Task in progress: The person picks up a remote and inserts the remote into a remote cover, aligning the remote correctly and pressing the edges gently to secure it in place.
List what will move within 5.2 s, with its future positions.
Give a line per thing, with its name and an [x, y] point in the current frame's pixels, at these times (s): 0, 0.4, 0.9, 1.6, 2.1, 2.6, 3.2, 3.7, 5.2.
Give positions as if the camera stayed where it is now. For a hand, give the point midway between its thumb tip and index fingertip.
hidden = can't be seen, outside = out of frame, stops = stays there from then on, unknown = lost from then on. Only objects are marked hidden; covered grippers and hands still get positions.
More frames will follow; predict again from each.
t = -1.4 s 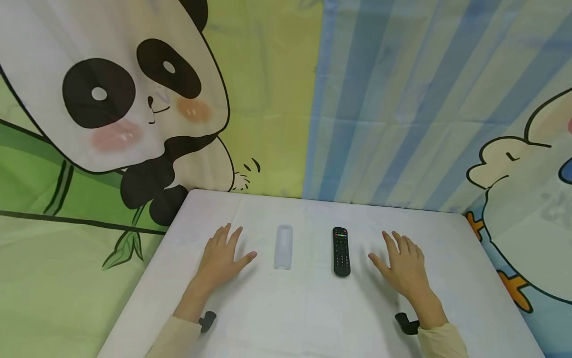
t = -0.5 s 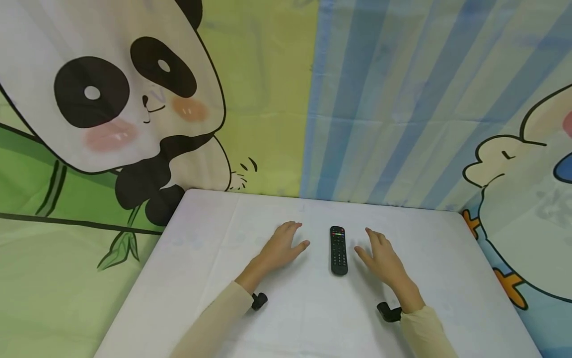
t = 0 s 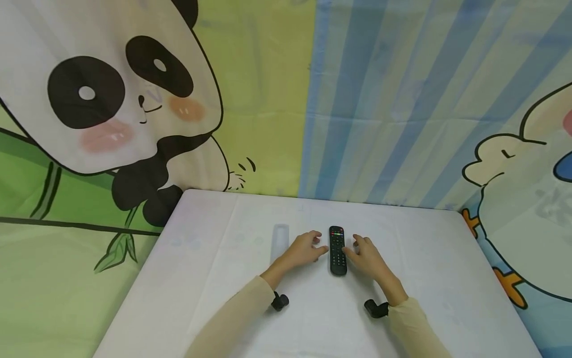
black remote control: [337, 251] [338, 251] [336, 250] [315, 243] [316, 228] [318, 229] [315, 240] [315, 241] [293, 216]
left hand: [323, 242] [330, 249] [331, 250] [309, 242] [304, 237] [306, 237] [311, 239] [310, 240] [272, 240]
right hand: [348, 243] [342, 246] [341, 248] [319, 241] [318, 230] [319, 233] [321, 238] [323, 226] [297, 210]

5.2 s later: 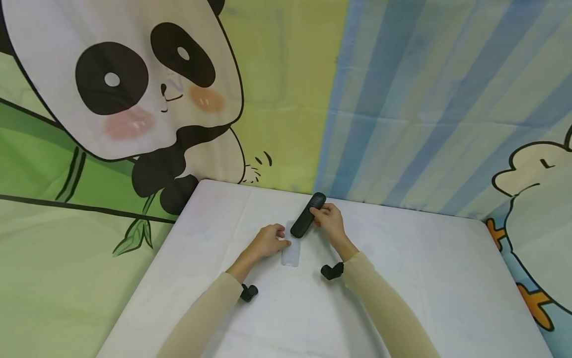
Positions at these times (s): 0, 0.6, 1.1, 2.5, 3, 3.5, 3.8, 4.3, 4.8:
black remote control: [307, 215] [303, 217] [306, 218] [313, 215] [312, 215] [319, 219] [319, 219] [317, 215] [318, 211]
translucent remote cover: [291, 246] [291, 244] [292, 249] [320, 261] [323, 266] stops
left hand: [285, 237] [287, 237] [289, 229] [306, 234] [306, 234] [310, 237] [310, 237] [310, 234] [310, 229]
right hand: [312, 208] [305, 212] [308, 211] [327, 228] [321, 242] [320, 245] [320, 246] [328, 244] [331, 242]

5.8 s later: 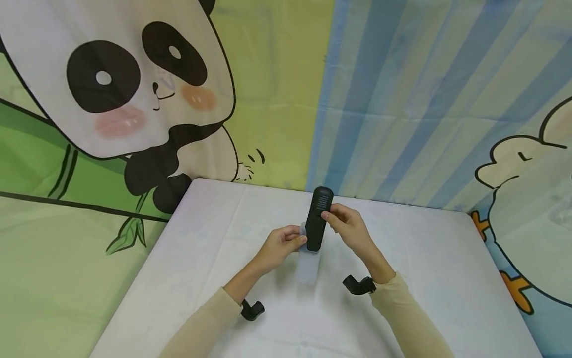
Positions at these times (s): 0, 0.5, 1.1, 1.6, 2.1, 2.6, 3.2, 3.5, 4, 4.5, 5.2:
black remote control: [318, 219] [313, 224] [312, 227] [313, 227] [313, 227] [313, 220] [307, 235] [305, 235] [308, 239] [309, 240] [305, 237]
translucent remote cover: [308, 257] [308, 257] [308, 254] [308, 249] [308, 247] [306, 227] [305, 220] [303, 218] [308, 221] stops
left hand: [305, 237] [304, 235] [304, 231] [305, 228] [303, 228] [300, 230] [299, 224] [300, 227] [303, 229] [303, 229] [301, 223]
right hand: [321, 215] [316, 219] [314, 222] [314, 222] [316, 224] [317, 225] [309, 237] [311, 237] [319, 226] [318, 227] [314, 235]

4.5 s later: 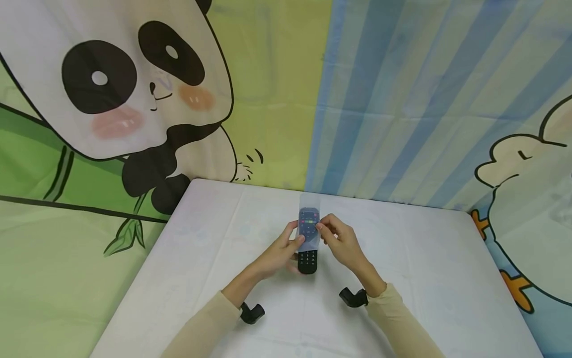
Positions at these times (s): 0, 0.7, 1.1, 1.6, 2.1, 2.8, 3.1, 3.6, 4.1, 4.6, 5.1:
black remote control: [308, 241] [304, 238] [307, 236] [308, 238] [315, 244] [314, 240] [309, 238] [303, 232] [308, 240] [319, 236] [316, 232]
translucent remote cover: [309, 223] [311, 224] [313, 222] [315, 225] [314, 229] [314, 225] [310, 226] [303, 219] [311, 229] [320, 228] [316, 224]
left hand: [302, 229] [300, 223] [302, 222] [304, 225] [301, 239] [309, 243] [309, 241] [299, 236] [305, 242] [304, 245] [311, 242]
right hand: [317, 228] [313, 236] [314, 240] [311, 230] [314, 223] [314, 225] [314, 229] [312, 237] [307, 239] [318, 231] [316, 225]

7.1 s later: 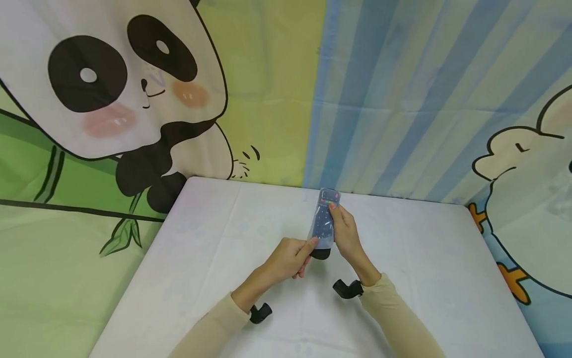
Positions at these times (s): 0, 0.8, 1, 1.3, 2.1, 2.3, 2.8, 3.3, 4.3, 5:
black remote control: [324, 228] [325, 224] [324, 226] [322, 227] [321, 236] [320, 236] [311, 226] [307, 232] [311, 237] [308, 242]
translucent remote cover: [324, 220] [325, 217] [324, 217] [322, 220] [319, 229] [318, 230] [305, 225] [305, 238] [307, 241] [303, 245]
left hand: [309, 256] [308, 251] [308, 252] [307, 239] [311, 239] [312, 240] [307, 232] [305, 232] [309, 239] [307, 247]
right hand: [326, 206] [327, 203] [325, 205] [322, 208] [314, 220] [312, 221] [316, 232] [322, 229] [317, 232] [316, 244]

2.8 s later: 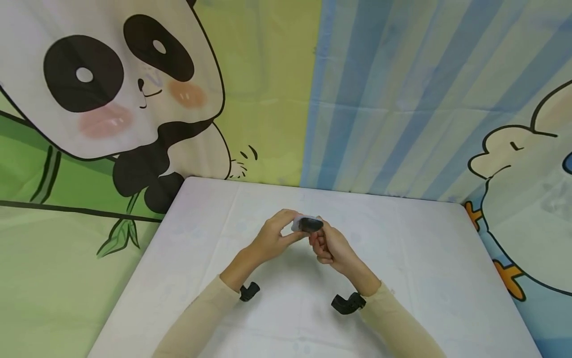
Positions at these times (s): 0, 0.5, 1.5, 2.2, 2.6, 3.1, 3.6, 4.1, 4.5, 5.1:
black remote control: [308, 225] [305, 231] [309, 236] [306, 241] [305, 240] [305, 235] [302, 228] [305, 224] [308, 227] [314, 241]
translucent remote cover: [303, 224] [303, 237] [305, 240] [301, 244] [299, 243] [302, 240] [299, 232] [303, 231] [307, 234] [314, 248]
left hand: [305, 231] [303, 231] [307, 238] [305, 246] [302, 243] [303, 238] [302, 231] [307, 221] [301, 219] [301, 232]
right hand: [314, 231] [320, 228] [315, 231] [313, 243] [315, 245] [324, 230] [318, 229] [312, 212] [313, 215] [312, 223]

